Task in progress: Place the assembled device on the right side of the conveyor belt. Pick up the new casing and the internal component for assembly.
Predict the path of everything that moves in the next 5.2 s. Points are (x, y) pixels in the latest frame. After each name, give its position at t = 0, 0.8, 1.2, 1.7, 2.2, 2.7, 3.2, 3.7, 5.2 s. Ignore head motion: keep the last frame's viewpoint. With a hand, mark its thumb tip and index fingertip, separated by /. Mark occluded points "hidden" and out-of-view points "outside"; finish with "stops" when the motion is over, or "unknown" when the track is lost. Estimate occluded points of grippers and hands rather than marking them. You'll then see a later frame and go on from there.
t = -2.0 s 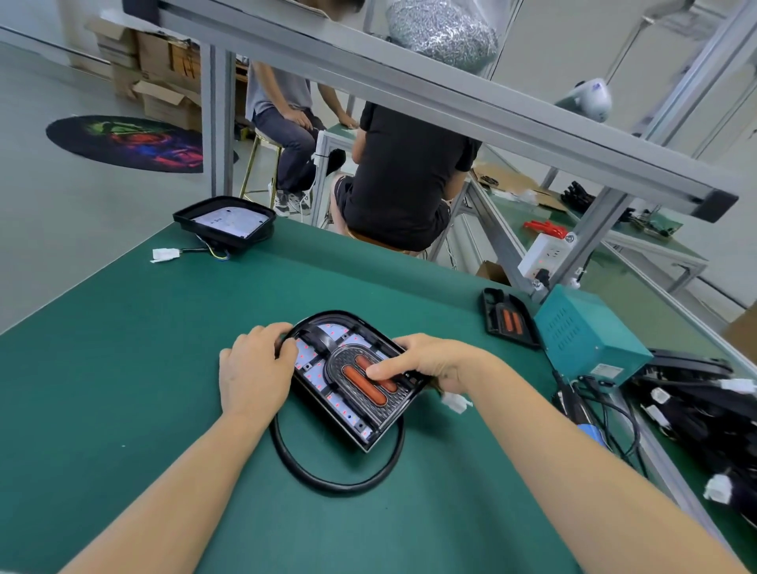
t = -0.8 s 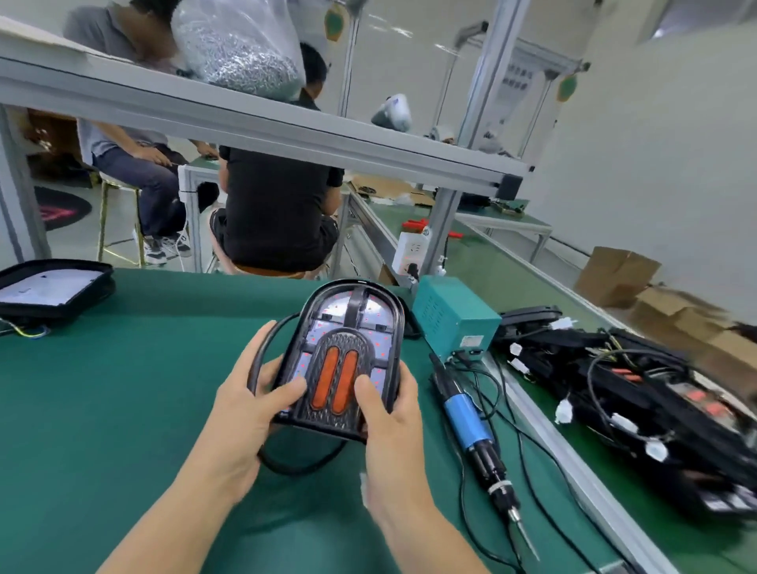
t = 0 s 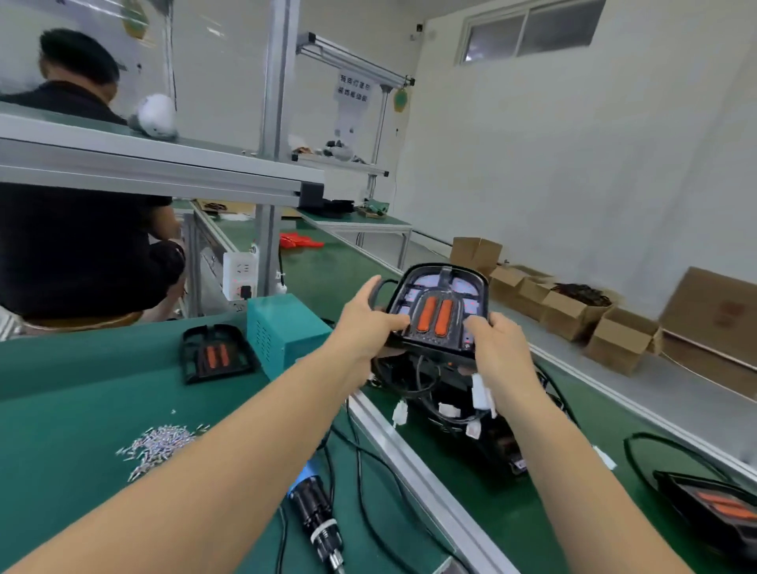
assembled black lamp with orange strips and cable: (438, 312) (484, 337) (464, 341) (460, 341) (456, 342) hidden hidden hidden hidden
left hand: (407, 319)/(383, 273) (428, 372)/(437, 328) (424, 381)/(433, 333) (381, 376)/(384, 333) (151, 407)/(134, 359) outside outside outside outside
right hand: (466, 320)/(464, 339) (508, 337)/(513, 349) (490, 319)/(507, 306) (419, 315)/(437, 294) (180, 371)/(214, 330) outside outside outside (32, 453)/outside

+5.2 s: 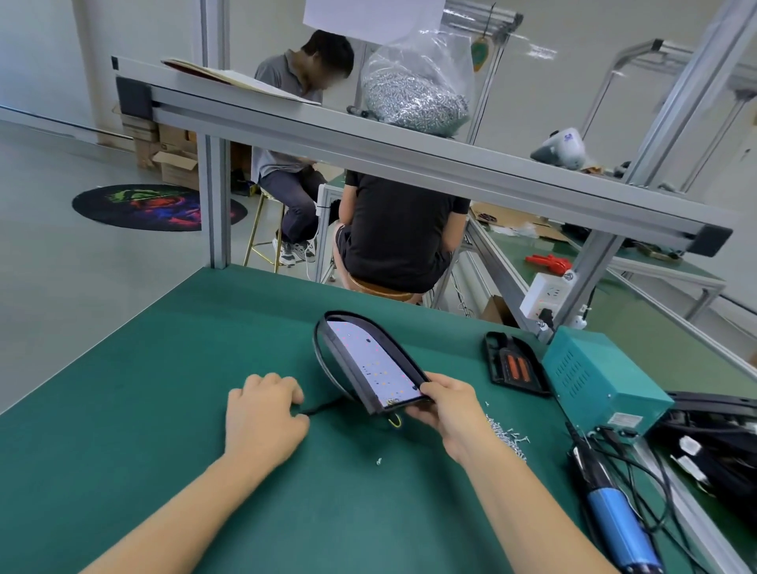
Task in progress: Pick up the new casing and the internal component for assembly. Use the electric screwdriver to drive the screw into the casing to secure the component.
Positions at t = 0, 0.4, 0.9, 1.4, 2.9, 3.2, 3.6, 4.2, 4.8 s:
black casing with white LED board: (370, 362) (346, 397) (338, 403) (339, 404) (331, 403) (334, 404) (328, 412) (314, 405) (314, 405)
black insert with two orange strips: (517, 365) (517, 365) (517, 361) (513, 358) (342, 406) (340, 405) (333, 412) (324, 405) (324, 405)
left hand: (302, 407)/(301, 387) (299, 355)/(281, 345) (296, 376)/(299, 351) (296, 376)/(300, 347) (280, 350)/(300, 349) (291, 370)/(301, 359) (278, 387)/(291, 378) (293, 352)/(301, 335) (458, 448)/(464, 442)
right hand: (420, 392)/(407, 377) (403, 410)/(378, 394) (473, 365)/(489, 352) (500, 364)/(520, 364) (338, 439)/(356, 381) (336, 432)/(352, 379) (480, 445)/(469, 428) (591, 512)/(621, 486) (576, 501)/(612, 510)

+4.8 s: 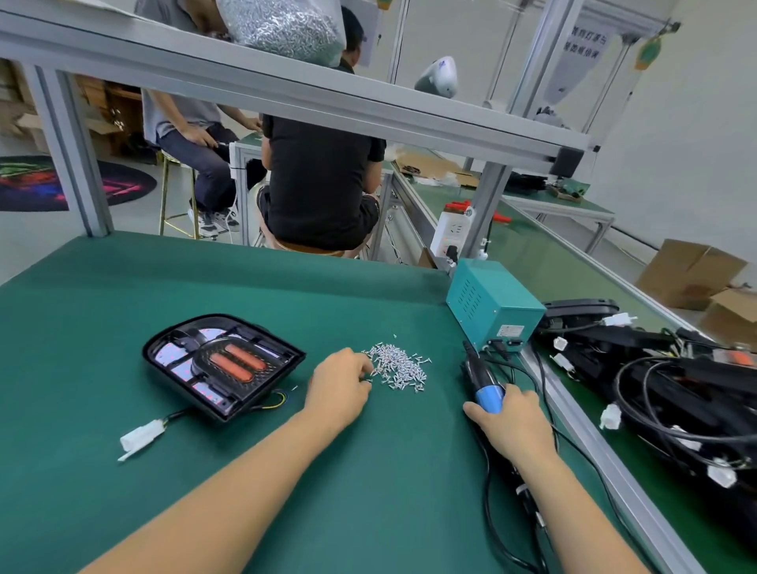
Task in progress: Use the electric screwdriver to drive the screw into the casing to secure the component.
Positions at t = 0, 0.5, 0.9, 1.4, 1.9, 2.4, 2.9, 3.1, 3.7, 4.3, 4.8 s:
blue and black electric screwdriver: (496, 408) (493, 409) (517, 388) (521, 301) (463, 266) (446, 266) (441, 270) (442, 271) (427, 277) (379, 280) (397, 280)
small silver screw: hidden hidden hidden hidden (304, 339) (293, 340) (293, 344) (292, 345) (283, 338) (264, 336) (267, 323)
left hand: (363, 376)/(369, 370) (369, 363)/(371, 370) (383, 376)/(383, 370) (339, 354)/(348, 350) (298, 353)/(311, 344) (290, 350)/(304, 343) (289, 357)/(305, 350) (290, 356)/(306, 349) (278, 349)/(290, 341) (259, 341)/(269, 336) (174, 291)/(168, 278)
right hand: (466, 402)/(496, 404) (465, 401)/(505, 398) (489, 364)/(497, 383) (510, 256)/(522, 267) (471, 217)/(488, 227) (456, 222)/(474, 229) (451, 226)/(471, 230) (451, 226)/(470, 231) (436, 237)/(457, 234) (386, 260)/(422, 229) (396, 254)/(427, 239)

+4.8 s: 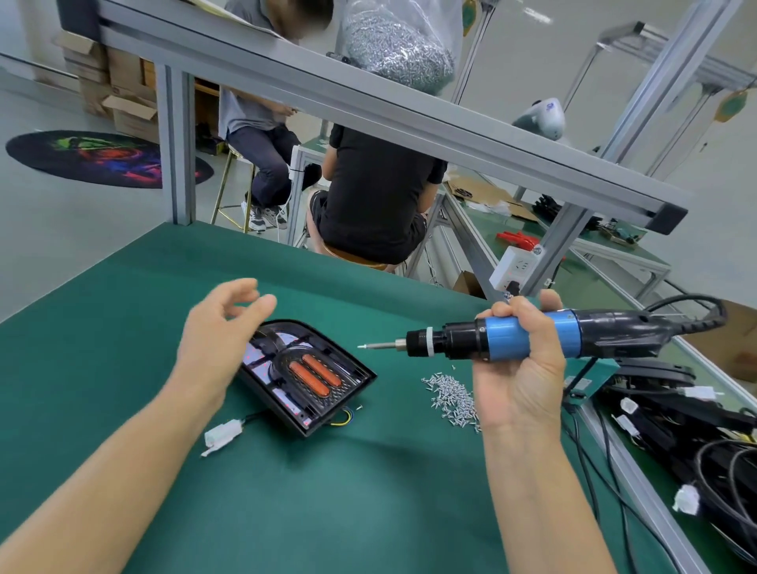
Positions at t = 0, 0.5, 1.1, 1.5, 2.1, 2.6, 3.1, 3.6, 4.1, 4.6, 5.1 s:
black casing with white LED board: (303, 374) (303, 378) (312, 389) (309, 389) (309, 388) (312, 375) (311, 375) (312, 376) (287, 375) stops
black insert with two orange strips: (309, 373) (309, 381) (322, 396) (322, 396) (322, 394) (324, 381) (323, 381) (323, 381) (295, 376) stops
blue and black electric screwdriver: (532, 335) (499, 331) (452, 302) (435, 299) (408, 294) (406, 284) (397, 284) (405, 289) (548, 390) (598, 492) (631, 550)
small silver screw: (362, 346) (349, 352) (319, 334) (310, 334) (296, 333) (297, 323) (294, 323) hidden hidden hidden hidden
left hand: (271, 297)/(264, 282) (301, 357)/(279, 342) (306, 357)/(284, 321) (310, 356)/(286, 319) (315, 353)/(287, 319) (314, 341)/(291, 311) (311, 339)/(288, 311) (310, 341)/(292, 308) (274, 342)/(272, 334) (287, 319)/(281, 285) (440, 412)/(444, 414)
right hand: (506, 299)/(542, 288) (476, 302)/(511, 284) (426, 274)/(465, 258) unknown

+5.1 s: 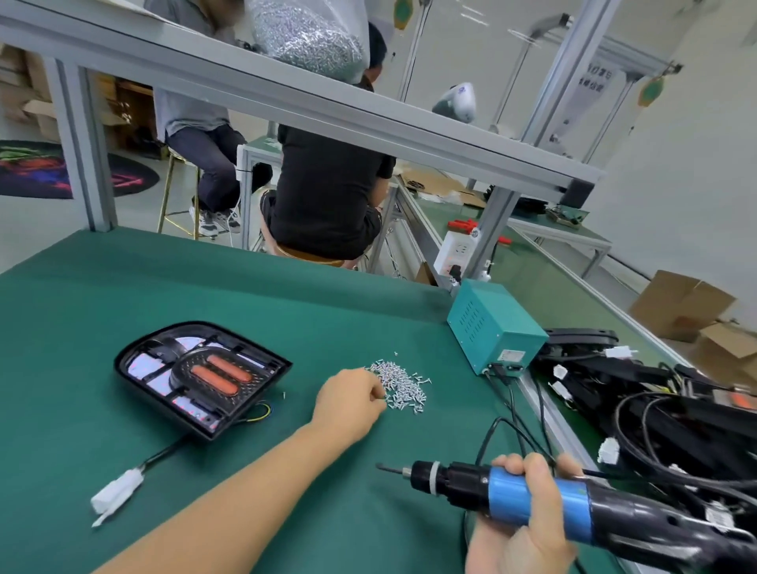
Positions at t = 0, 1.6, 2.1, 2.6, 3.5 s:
blue and black electric screwdriver: (539, 503) hidden (560, 490) (572, 464) (424, 307)
left hand: (377, 397)/(382, 399) (340, 388)/(362, 391) (378, 392)/(383, 398) (386, 382)/(395, 383) (245, 336)/(251, 335)

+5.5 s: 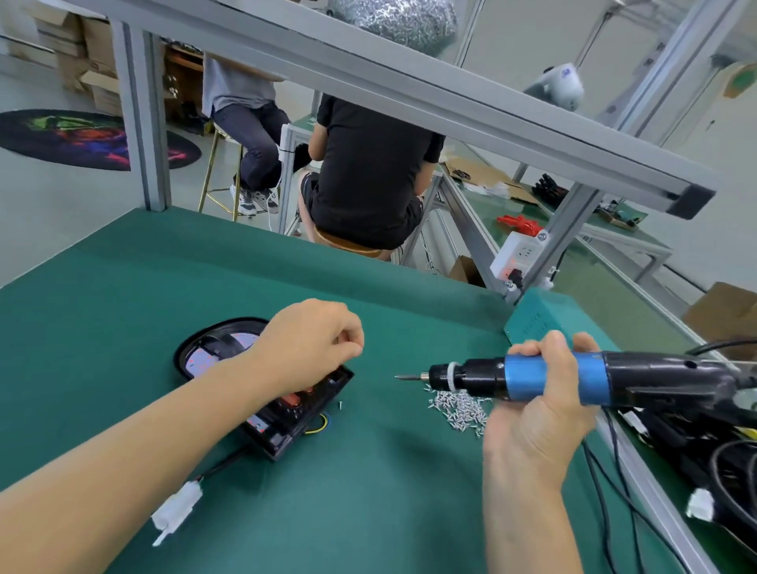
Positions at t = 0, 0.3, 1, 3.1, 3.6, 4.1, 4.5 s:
black insert with two orange strips: (282, 396) (282, 396) (282, 396) (277, 381) (280, 383) (269, 378) (269, 378)
blue and black electric screwdriver: hidden (625, 430) (668, 453) (312, 308) (434, 336) (583, 413) (563, 414)
left hand: (358, 343)/(359, 353) (425, 387)/(429, 395) (440, 413)/(442, 423) (193, 343)/(198, 351) (247, 311)/(250, 320) (427, 394)/(432, 399) (420, 389)/(426, 401)

